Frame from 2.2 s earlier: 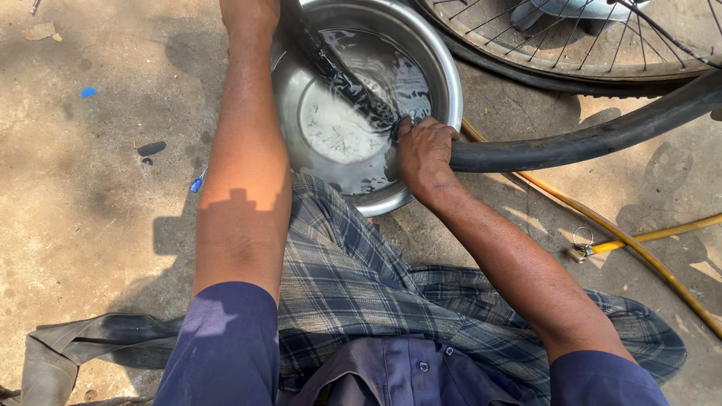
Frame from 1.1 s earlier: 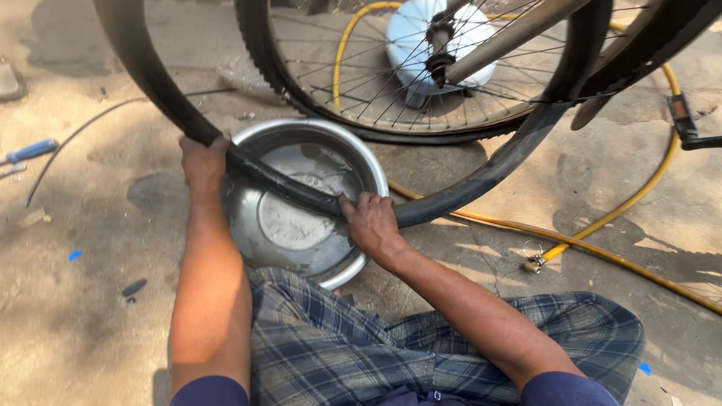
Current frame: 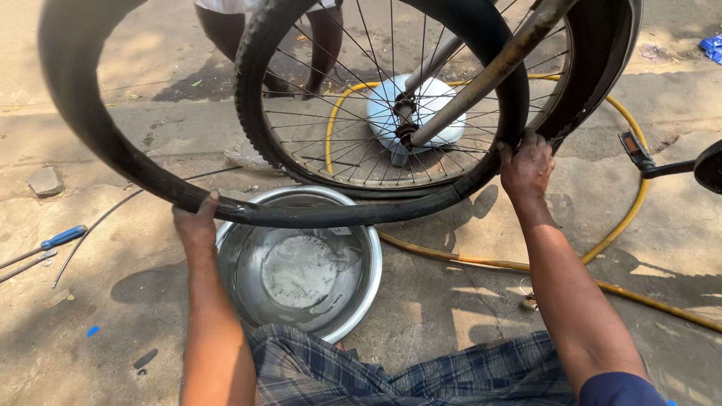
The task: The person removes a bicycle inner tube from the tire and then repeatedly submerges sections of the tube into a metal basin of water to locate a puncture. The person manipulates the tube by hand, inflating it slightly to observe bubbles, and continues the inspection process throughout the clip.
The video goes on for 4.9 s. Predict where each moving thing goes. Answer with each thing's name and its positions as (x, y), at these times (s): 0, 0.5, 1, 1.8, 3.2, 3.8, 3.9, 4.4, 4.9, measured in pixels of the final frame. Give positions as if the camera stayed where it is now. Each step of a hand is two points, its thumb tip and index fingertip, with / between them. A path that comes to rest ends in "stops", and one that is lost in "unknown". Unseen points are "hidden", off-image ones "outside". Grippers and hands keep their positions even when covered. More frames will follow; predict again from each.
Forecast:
black bicycle inner tube: (344, 215) (307, 222) (323, 231) (322, 290) (402, 283) (398, 284) stops
left hand: (214, 181)/(192, 183) (135, 203)/(112, 208) (172, 211)/(159, 210) (233, 202)/(223, 200) (265, 216)/(239, 215) (270, 219)/(237, 209) (270, 219)/(238, 215) (268, 217)/(240, 216) (269, 218)/(233, 208)
right hand: (496, 142)/(524, 127) (384, 239)/(383, 200) (359, 235)/(364, 211) (367, 315)/(338, 296) (340, 299)/(339, 285) (341, 300)/(341, 282) (340, 302)/(342, 285) (336, 301)/(340, 282) (334, 300)/(338, 284)

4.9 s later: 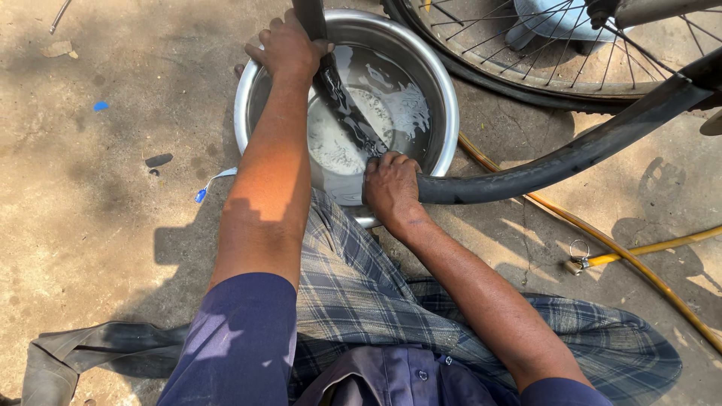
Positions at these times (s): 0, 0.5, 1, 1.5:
black bicycle inner tube: (446, 191) (437, 188) (396, 160) (437, 164)
left hand: (330, 49)/(290, 15) (329, 19)/(283, 3) (309, 26)/(260, 29) outside
right hand: (375, 179)/(383, 163) (367, 169)/(365, 149) (482, 87)/(521, 54) outside

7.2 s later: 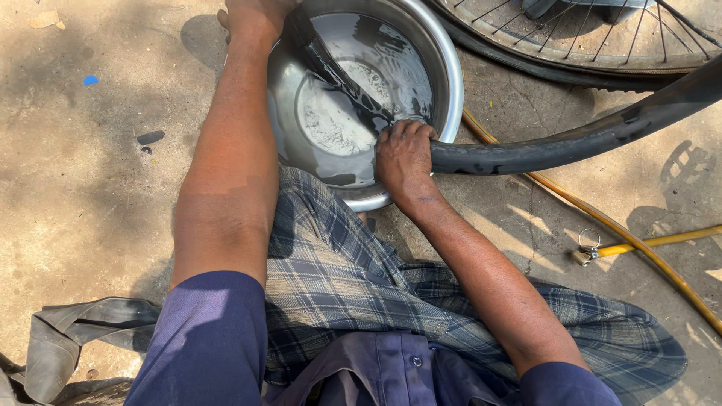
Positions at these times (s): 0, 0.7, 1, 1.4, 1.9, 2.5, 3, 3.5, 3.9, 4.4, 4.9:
black bicycle inner tube: (463, 159) (460, 159) (466, 153) (428, 151) (460, 95) (468, 74) (400, 67) (417, 119) (413, 135) (473, 167) (464, 165)
right hand: (388, 150)/(397, 134) (383, 142)/(386, 128) (392, 139)/(392, 111) outside outside outside (464, 105)/(490, 54) (474, 168)/(499, 132) (435, 186)/(448, 131) (398, 143)/(389, 125) (390, 147)/(393, 135)

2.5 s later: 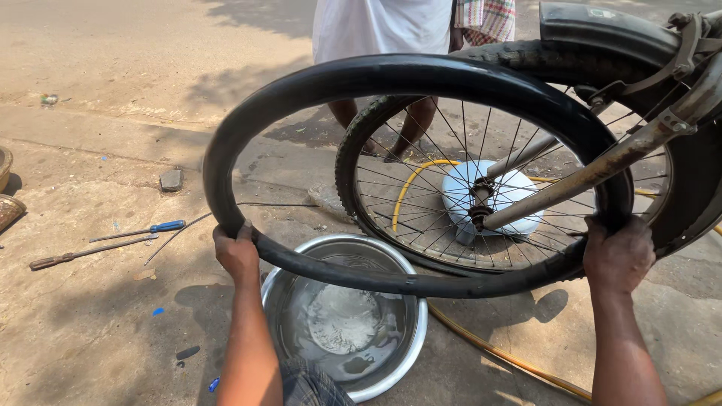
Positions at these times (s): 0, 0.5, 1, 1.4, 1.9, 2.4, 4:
black bicycle inner tube: (420, 285) (379, 286) (398, 322) (398, 336) (455, 360) stops
left hand: (252, 217)/(237, 218) (259, 225)/(243, 227) (304, 246)/(284, 241) (327, 272)/(305, 260) (328, 274)/(303, 262) (324, 275)/(299, 263) (329, 264)/(299, 257)
right hand: (591, 218)/(627, 221) (431, 308)/(437, 273) (452, 358)/(463, 326) (421, 378)/(420, 328) (387, 344)/(378, 330) (382, 349)/(383, 339) (375, 349)/(367, 326)

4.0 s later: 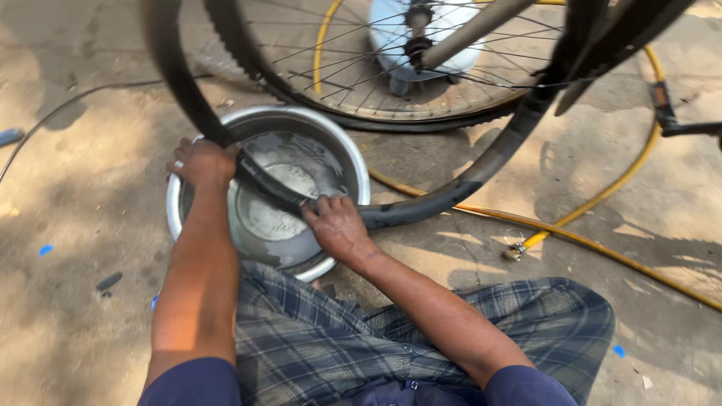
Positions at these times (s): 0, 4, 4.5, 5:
right hand: (318, 222)/(304, 203) (337, 217)/(330, 196) (337, 217)/(329, 197) (334, 216)/(321, 194)

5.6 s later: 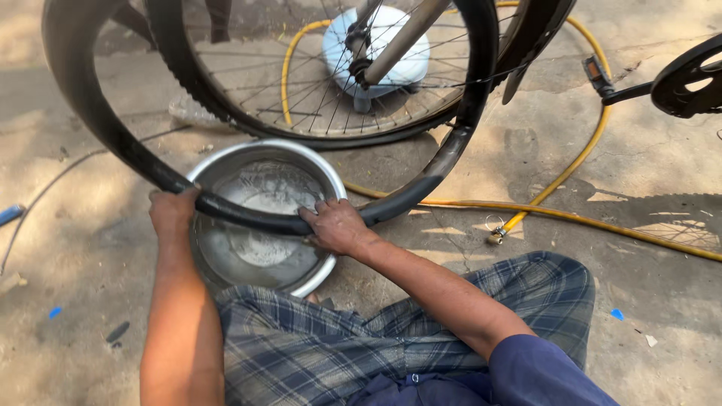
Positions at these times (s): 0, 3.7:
right hand: (308, 240)/(306, 208) (330, 212)/(319, 199)

